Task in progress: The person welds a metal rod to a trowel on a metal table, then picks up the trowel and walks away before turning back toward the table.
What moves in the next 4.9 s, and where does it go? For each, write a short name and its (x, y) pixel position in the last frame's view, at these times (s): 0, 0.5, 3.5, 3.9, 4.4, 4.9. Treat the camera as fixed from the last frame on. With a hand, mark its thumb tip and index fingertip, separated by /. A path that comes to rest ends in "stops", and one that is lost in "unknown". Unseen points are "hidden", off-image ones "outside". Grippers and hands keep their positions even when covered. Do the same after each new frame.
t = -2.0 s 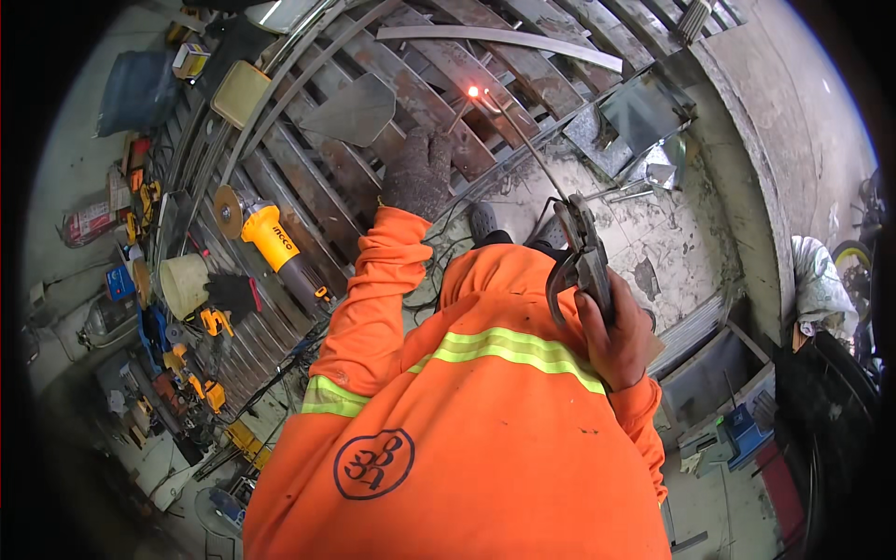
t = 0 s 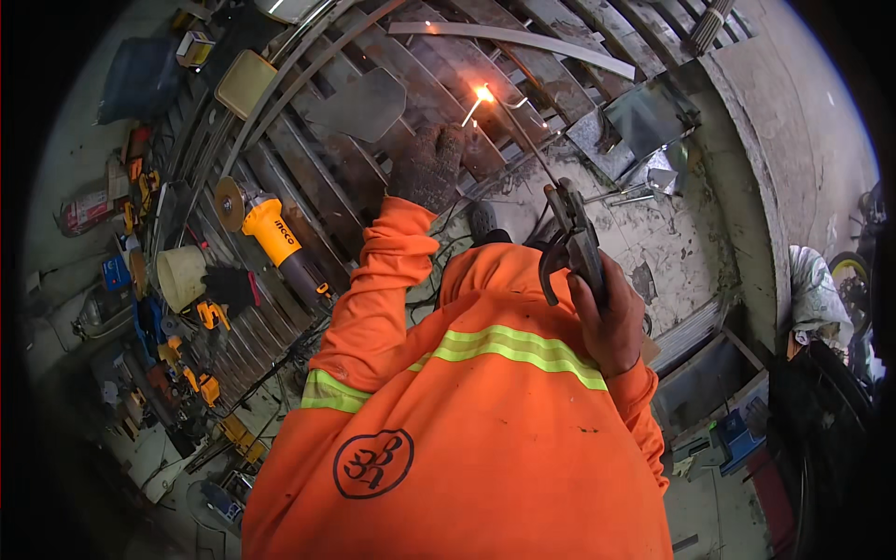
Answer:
welding electrode holder with electrode: (578, 241) (576, 236) (568, 230) (588, 239) (615, 235) (647, 236)
left hand: (456, 133)/(460, 137) (446, 98)/(440, 104) (446, 100)/(449, 116) (453, 100)/(443, 107) (451, 95)/(441, 88) (462, 89)/(445, 86)
right hand: (570, 283)/(591, 252) (568, 279)/(590, 251) (563, 275)/(587, 242) (576, 284)/(600, 252) (598, 276)/(619, 248) (620, 273)/(632, 254)

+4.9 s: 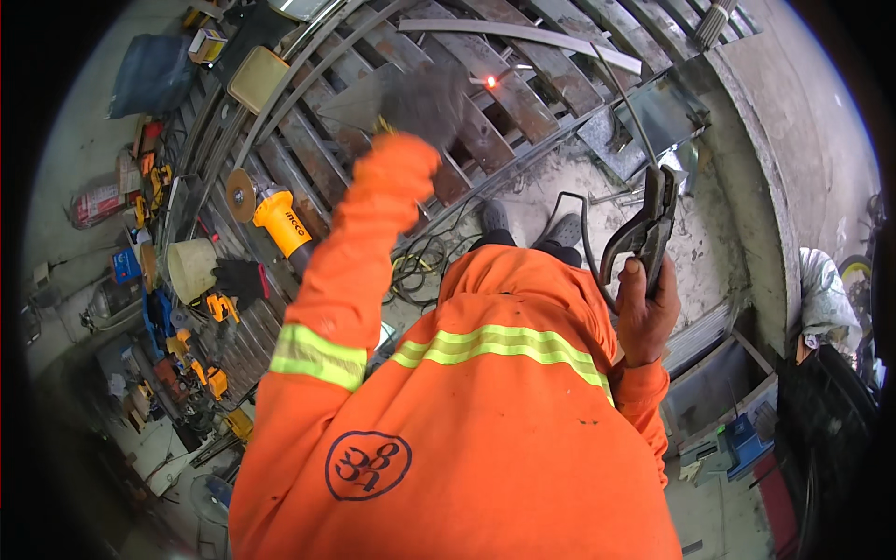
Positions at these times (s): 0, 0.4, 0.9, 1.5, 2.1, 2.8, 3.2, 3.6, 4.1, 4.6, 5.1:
welding electrode holder with electrode: (654, 227) (667, 246) (620, 264) (593, 262) (585, 256) (583, 254) (629, 244) (668, 237) (671, 212) (655, 199) (654, 203)
bent metal rod: (490, 81) (522, 120) (500, 115) (495, 116) (495, 116) (494, 116) (493, 116) (489, 110) (414, 81) (424, 98) (439, 88)
left hand: (464, 85)/(448, 83) (482, 116)/(472, 110) (454, 100)/(444, 108) (456, 106)/(445, 107) (457, 104)/(445, 106) (456, 117)/(450, 108) (462, 112)/(454, 113) (447, 116)/(449, 120) (402, 129)/(412, 136) (416, 156)/(431, 159) (475, 130)/(495, 129)
right hand: (628, 265)/(639, 246) (642, 279)/(649, 264) (608, 304)/(630, 273) (588, 301)/(608, 270) (580, 295)/(599, 264) (581, 292)/(598, 261) (612, 285)/(628, 257) (644, 273)/(648, 261) (653, 249)/(654, 239) (644, 237)/(643, 235) (642, 240)/(642, 235)

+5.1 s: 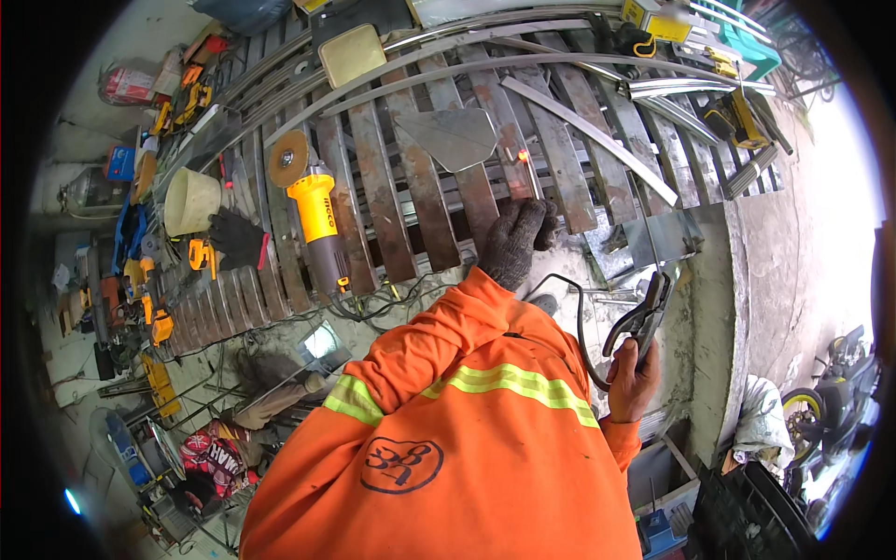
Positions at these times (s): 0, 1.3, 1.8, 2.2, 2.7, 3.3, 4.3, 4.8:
bent metal rod: (524, 157) (528, 171) (539, 201) (519, 201) (522, 207) (520, 206) (518, 206) (492, 197)
left hand: (537, 205)/(550, 211) (532, 214)/(542, 224) (490, 239)/(492, 228) (463, 210)/(449, 201) (481, 228)/(480, 211) (502, 254)/(488, 235) (507, 242)/(489, 237) (463, 227)/(460, 230)

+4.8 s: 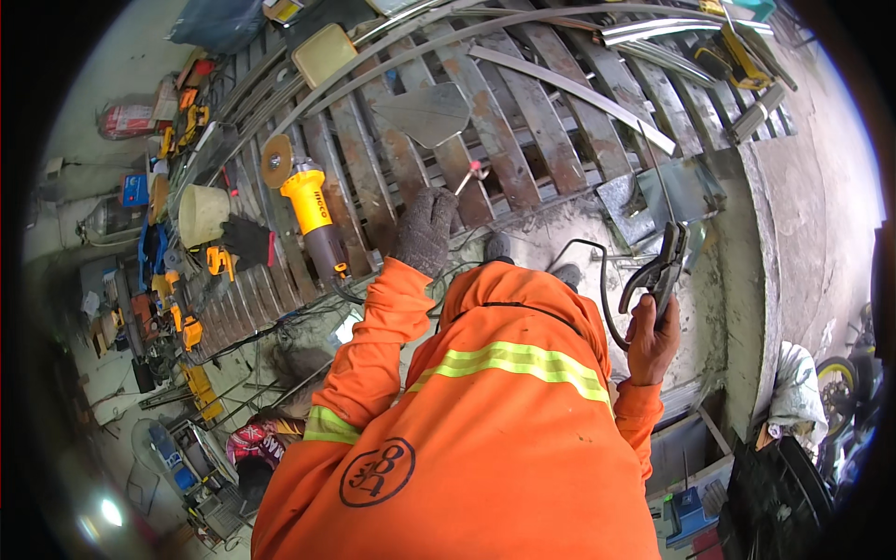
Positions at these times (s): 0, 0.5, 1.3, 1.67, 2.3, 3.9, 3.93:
welding electrode holder with electrode: (666, 270) (659, 259) (683, 210) (680, 175) (673, 152) (671, 161) (671, 161)
bent metal rod: (475, 168) (439, 139) (430, 197) (497, 166) (538, 170) (580, 150) (579, 151)
left hand: (449, 201)/(449, 205) (420, 180)/(436, 184) (381, 203)/(386, 197) (476, 204)/(468, 198) (565, 203)/(553, 201) (575, 178)/(566, 170) (575, 179)/(568, 170)
right hand: (648, 298)/(647, 292) (640, 286)/(640, 283) (665, 247)/(692, 219) (670, 214)/(692, 186) (684, 191)/(686, 157) (684, 198)/(687, 165) (683, 198)/(687, 164)

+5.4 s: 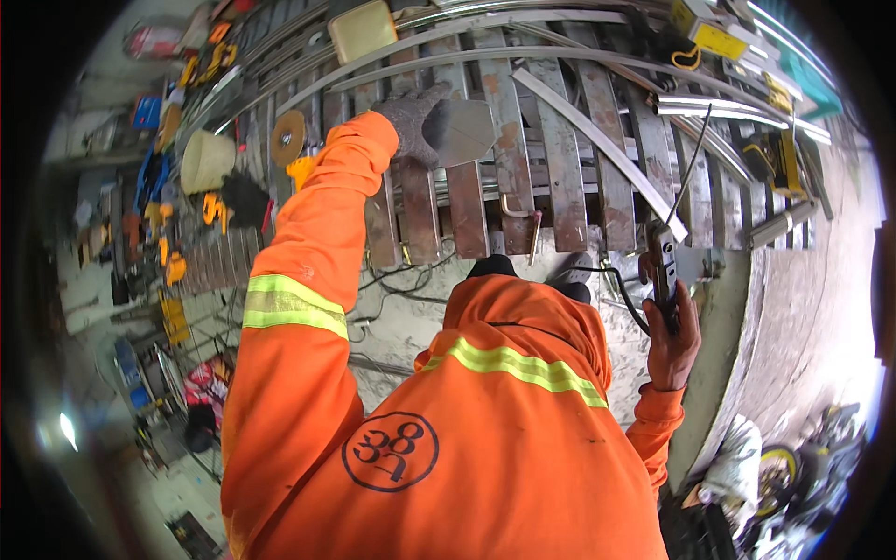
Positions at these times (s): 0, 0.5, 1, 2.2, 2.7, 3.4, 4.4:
welding electrode holder with electrode: (664, 273) (629, 303) (606, 304) (668, 274) (654, 227) (629, 228) (651, 224)
bent metal rod: (536, 216) (536, 216) (536, 216) (536, 216) (535, 215) (459, 216) (450, 211)
flat metal trowel blade: (459, 132) (447, 173) (457, 176) (463, 156) stops
left hand: (431, 156)/(448, 87) (426, 184)/(420, 159) (478, 144)/(494, 139) (515, 300)/(513, 292) (544, 263)/(529, 262) (464, 264)/(476, 264) (445, 261)/(462, 259)
right hand: (648, 307)/(672, 281) (598, 328)/(631, 316) (572, 331)/(609, 319) (631, 310)/(663, 284) (647, 273)/(662, 236) (629, 269)/(641, 236) (652, 266)/(652, 241)

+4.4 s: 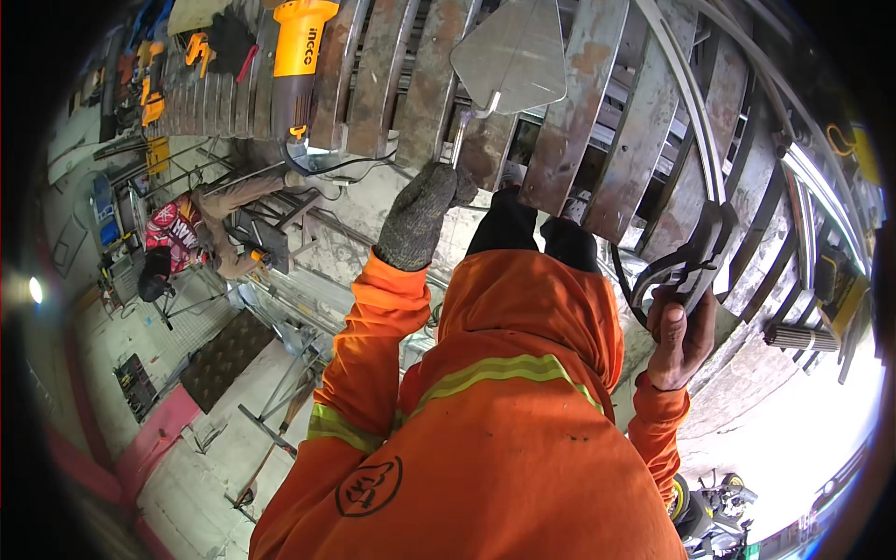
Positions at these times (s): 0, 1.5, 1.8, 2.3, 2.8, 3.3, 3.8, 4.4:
welding electrode holder with electrode: (700, 259) (699, 273) (697, 275) (696, 293) (699, 307) (686, 307) (623, 304) (603, 302)
bent metal rod: (466, 116) (499, 140) (500, 140) (498, 137) (502, 140) (501, 139) (483, 128) (468, 130)
left hand: (438, 173)/(461, 177) (480, 224)/(493, 192) (479, 221)/(492, 191) (478, 204)/(490, 205) (485, 227)/(494, 192) (484, 227)/(495, 192) (465, 202)/(477, 199) (447, 195)/(460, 190)
right hand: (678, 309)/(689, 273) (666, 304)/(667, 291) (664, 309)/(666, 292) (663, 332)/(675, 290) (674, 340)/(676, 300) (661, 348)/(652, 306) (617, 342)/(602, 323) (602, 341)/(588, 324)

